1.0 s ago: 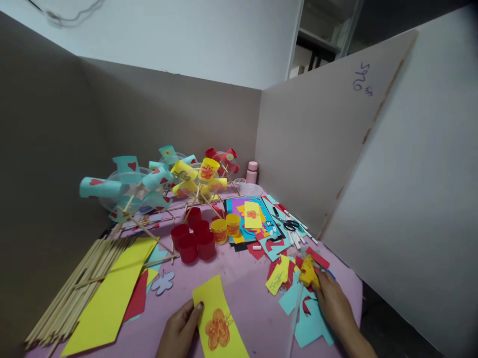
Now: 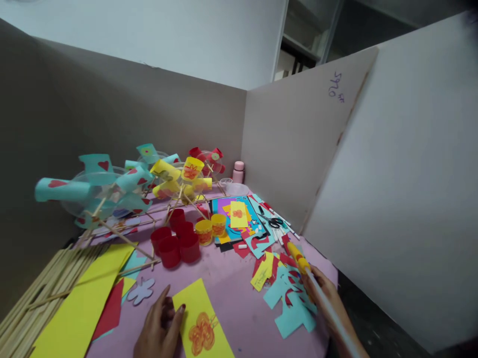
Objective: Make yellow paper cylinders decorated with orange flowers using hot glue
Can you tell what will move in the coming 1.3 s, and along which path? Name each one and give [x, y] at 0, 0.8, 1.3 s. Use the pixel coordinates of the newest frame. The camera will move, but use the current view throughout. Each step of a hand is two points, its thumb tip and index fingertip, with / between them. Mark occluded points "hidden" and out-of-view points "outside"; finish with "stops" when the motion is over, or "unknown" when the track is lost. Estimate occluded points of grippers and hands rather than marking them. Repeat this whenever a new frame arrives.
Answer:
yellow paper strip with orange flower: [201, 330] outside outside
yellow hot glue gun: [300, 262] [276, 298] [255, 318]
left hand: [182, 308]/[167, 291] [201, 334]/[199, 313] [211, 311]/[212, 293]
right hand: [301, 274]/[300, 266] [266, 312]/[264, 312] [244, 339]/[242, 334]

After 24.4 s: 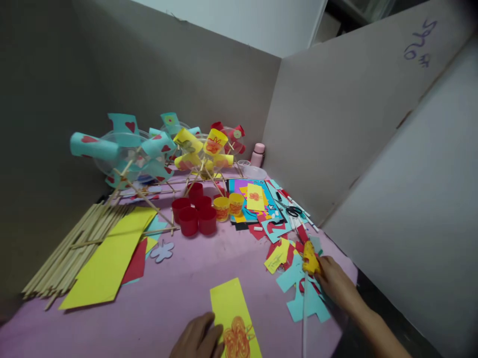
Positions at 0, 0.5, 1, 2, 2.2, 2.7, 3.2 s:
yellow paper strip with orange flower: hidden [235, 338] [216, 303] [189, 272] [191, 257] [204, 267] [202, 265]
right hand: [321, 270]/[315, 265] [249, 335]/[248, 316] [219, 301]/[212, 297] [216, 275]/[186, 322] [208, 271]/[200, 285] [216, 246]/[218, 249] [227, 253]/[215, 245]

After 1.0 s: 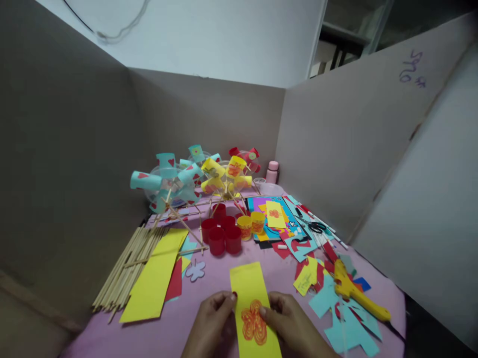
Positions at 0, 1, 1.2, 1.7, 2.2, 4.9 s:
yellow paper strip with orange flower: [254, 318] [225, 287] [225, 272] [240, 281] [238, 280] [238, 273]
left hand: [239, 291]/[243, 300] [208, 261]/[208, 272] [208, 263]/[209, 276] [224, 275]/[216, 293] [224, 275]/[216, 292] unknown
right hand: [257, 314]/[249, 312] [248, 292]/[226, 338] [240, 288]/[234, 302] [248, 261]/[249, 264] [257, 268]/[246, 261] [249, 261]/[259, 273]

